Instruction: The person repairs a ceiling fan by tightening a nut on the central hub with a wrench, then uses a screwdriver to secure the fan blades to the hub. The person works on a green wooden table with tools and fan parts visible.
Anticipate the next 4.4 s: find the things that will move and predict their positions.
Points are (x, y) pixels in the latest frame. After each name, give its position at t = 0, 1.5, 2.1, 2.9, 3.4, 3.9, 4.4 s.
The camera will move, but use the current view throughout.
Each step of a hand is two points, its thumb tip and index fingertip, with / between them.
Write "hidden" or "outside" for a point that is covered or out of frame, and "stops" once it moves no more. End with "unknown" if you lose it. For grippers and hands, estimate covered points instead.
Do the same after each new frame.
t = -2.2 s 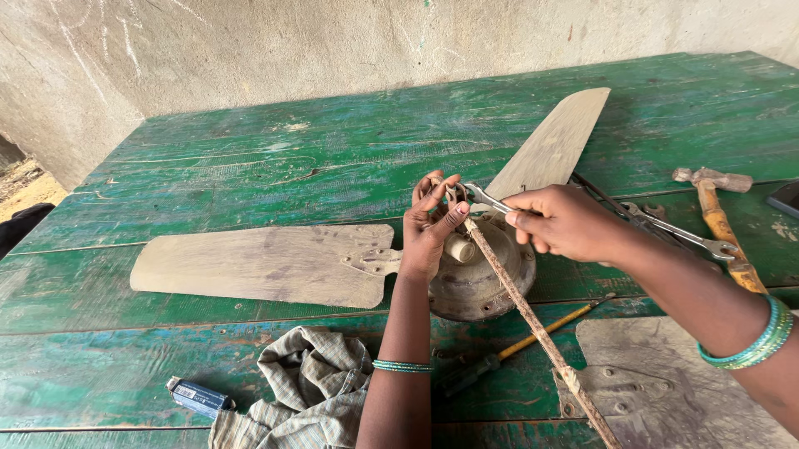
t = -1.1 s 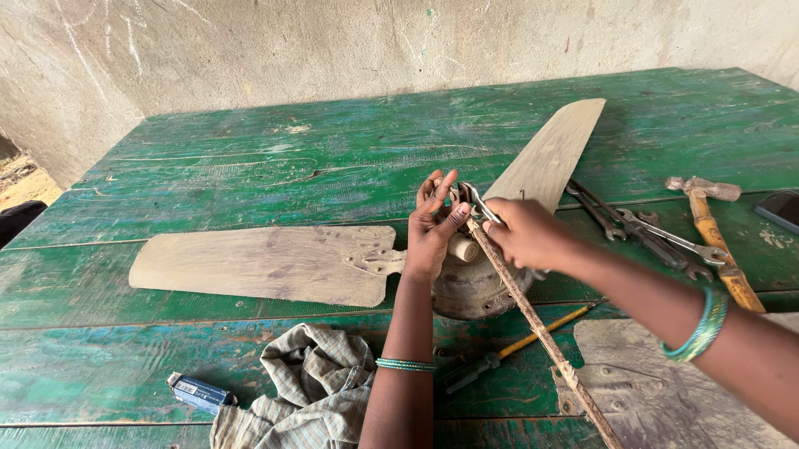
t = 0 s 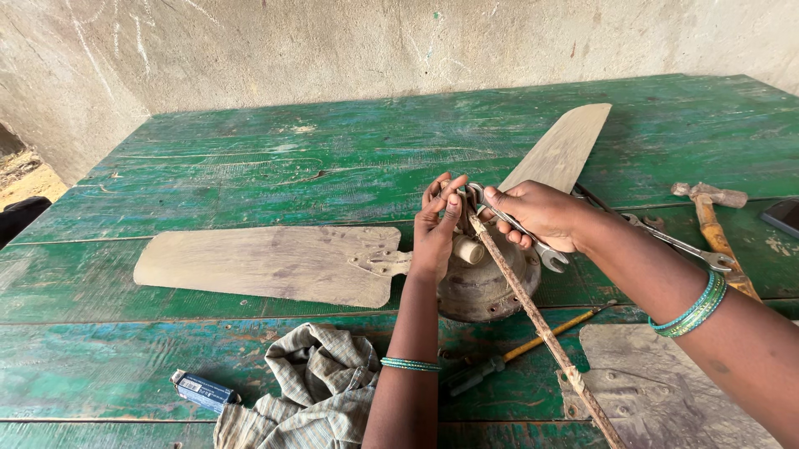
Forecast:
silver open-ended wrench: (518, 228) (549, 252) (571, 270) stops
left hand: (458, 196)/(464, 178) (455, 196)/(459, 179) (454, 197)/(460, 179) (458, 196)/(463, 178) (460, 198)/(463, 180) (465, 202)/(462, 184) (460, 199)/(456, 201)
right hand: (489, 191)/(487, 222) (558, 256)/(556, 255) (477, 178)/(477, 200) (484, 182)/(480, 179) (477, 184)/(478, 198) (479, 188)/(474, 195) (481, 196)/(473, 189)

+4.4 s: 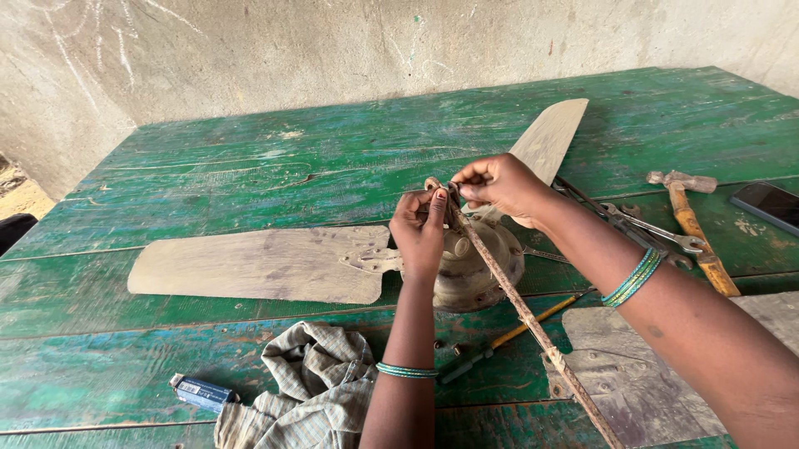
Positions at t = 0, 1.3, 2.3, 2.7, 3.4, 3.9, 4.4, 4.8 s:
long rusty hooked rod: (527, 317) (524, 323) (525, 324) (524, 323) (523, 323) (531, 332) (531, 332) (546, 356)
small metal bolt: (453, 190) (450, 191) (451, 191) (449, 189) (452, 190) (430, 194) (433, 206) (416, 221)
left hand: (442, 194)/(438, 196) (434, 192)/(432, 196) (434, 193)/(433, 199) (433, 192)/(432, 199) (430, 192)/(432, 202) (409, 189)/(419, 203) (423, 182)/(431, 184) (406, 193)/(416, 202)
right hand: (462, 190)/(454, 184) (460, 190)/(455, 185) (463, 194)/(456, 184) (461, 187)/(456, 188) (468, 189)/(461, 180) (471, 190)/(459, 186) (453, 190)/(450, 176) (443, 199)/(444, 192)

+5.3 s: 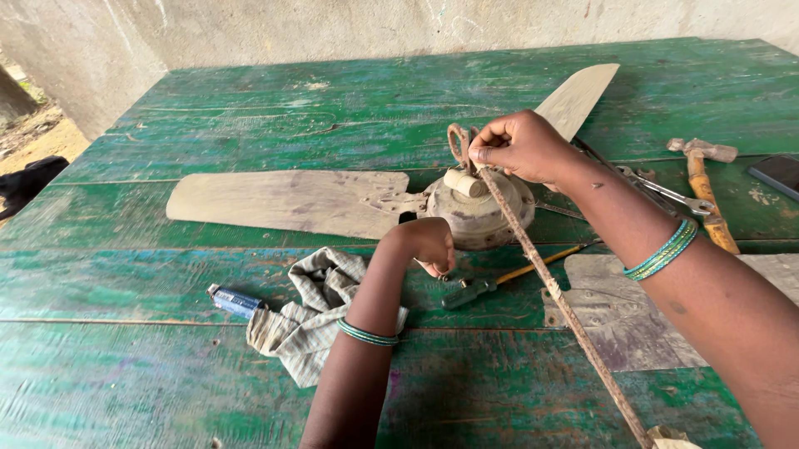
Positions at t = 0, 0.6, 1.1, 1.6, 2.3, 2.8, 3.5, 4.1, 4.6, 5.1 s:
long rusty hooked rod: (551, 284) (552, 289) (580, 243) (629, 135) (656, 185) (650, 175) (667, 227) (665, 259) (671, 264) (691, 228)
left hand: (442, 271)/(445, 268) (449, 276)/(434, 270) (466, 249)/(447, 243) (488, 201)/(465, 208) (484, 174)/(464, 148) (500, 181)/(471, 144) (484, 194)/(484, 147) (482, 204)/(489, 191) (479, 200)/(488, 189) (478, 194)/(469, 163)
right hand: (476, 155)/(474, 154) (480, 203)/(482, 193) (495, 141)/(495, 149) (531, 137)/(521, 131) (551, 177)/(534, 160) (573, 169)/(558, 156) (590, 235)/(576, 227) (601, 274)/(576, 259) (616, 282)/(594, 273) (608, 232)/(599, 218)

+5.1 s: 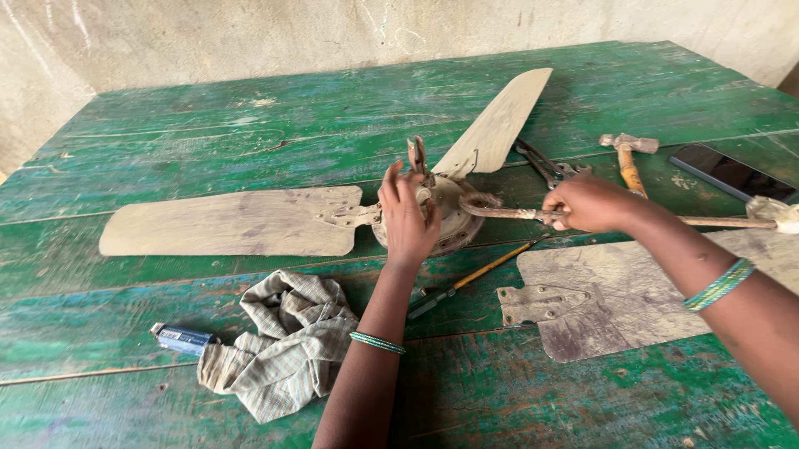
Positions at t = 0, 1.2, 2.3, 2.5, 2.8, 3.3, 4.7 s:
silver open-ended wrench: (514, 215) (514, 215) (510, 191) (530, 174) (543, 181) stops
dark-handled pliers: (556, 170) (556, 170) (556, 170) (556, 170) (516, 113) (524, 132) (570, 144)
left hand: (430, 205)/(416, 175) (430, 201)/(414, 175) (401, 161)/(384, 157) (409, 160)/(390, 156) (408, 162)/(391, 158) (408, 166)/(393, 161) (443, 177)/(406, 164)
right hand: (557, 230)/(548, 217) (575, 239)/(568, 221) (534, 220)/(543, 210) (542, 210)/(556, 197) (536, 172)/(550, 158) (547, 171)/(559, 164) (484, 190)/(484, 190)

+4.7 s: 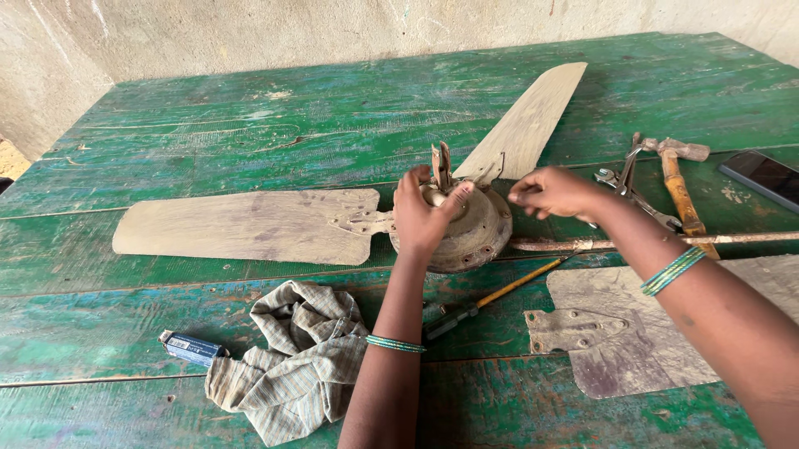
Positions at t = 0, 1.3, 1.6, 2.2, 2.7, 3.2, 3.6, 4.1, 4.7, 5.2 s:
left hand: (468, 188)/(427, 172) (457, 230)/(408, 175) (452, 230)/(409, 176) (368, 204)/(325, 220) (372, 198)/(352, 208) (381, 184)/(368, 192) (394, 144)/(359, 135) (584, 249)/(553, 200) (559, 233)/(563, 206) (495, 180)/(490, 157)
right hand: (510, 200)/(510, 200) (546, 169)/(546, 174) (558, 179)/(558, 185) (598, 140)/(604, 141) (606, 153)/(607, 151) (645, 191)/(643, 191) (653, 178)/(652, 179) (662, 193)/(666, 192) (675, 203)/(674, 205) (642, 165)/(648, 165)

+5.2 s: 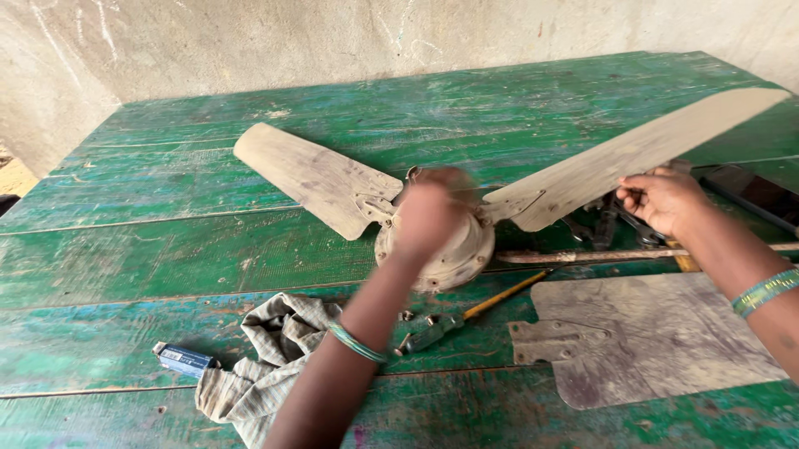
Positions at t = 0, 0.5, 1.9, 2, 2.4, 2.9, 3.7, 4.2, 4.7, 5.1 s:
ceiling fan with two blades: (437, 247) (437, 242) (438, 233) (439, 234) (428, 232) (438, 231) (435, 230) (439, 231) (436, 230) (432, 230)
left hand: (472, 193)/(467, 171) (278, 188)/(242, 194) (336, 212)/(323, 215) (335, 213)/(322, 210) (285, 213)/(267, 206) (195, 251)/(176, 284) (280, 207)/(248, 189) (299, 217)/(267, 226) (303, 279)/(274, 286) (318, 303)/(294, 304)
right hand: (626, 178)/(632, 179) (580, 150)/(584, 147) (425, 163)/(421, 151) (422, 186)/(428, 158) (396, 171)/(405, 186) (420, 172)/(424, 177) (433, 184)/(437, 188) (425, 181)/(422, 188) (420, 182)/(419, 190) (417, 184)/(417, 190)

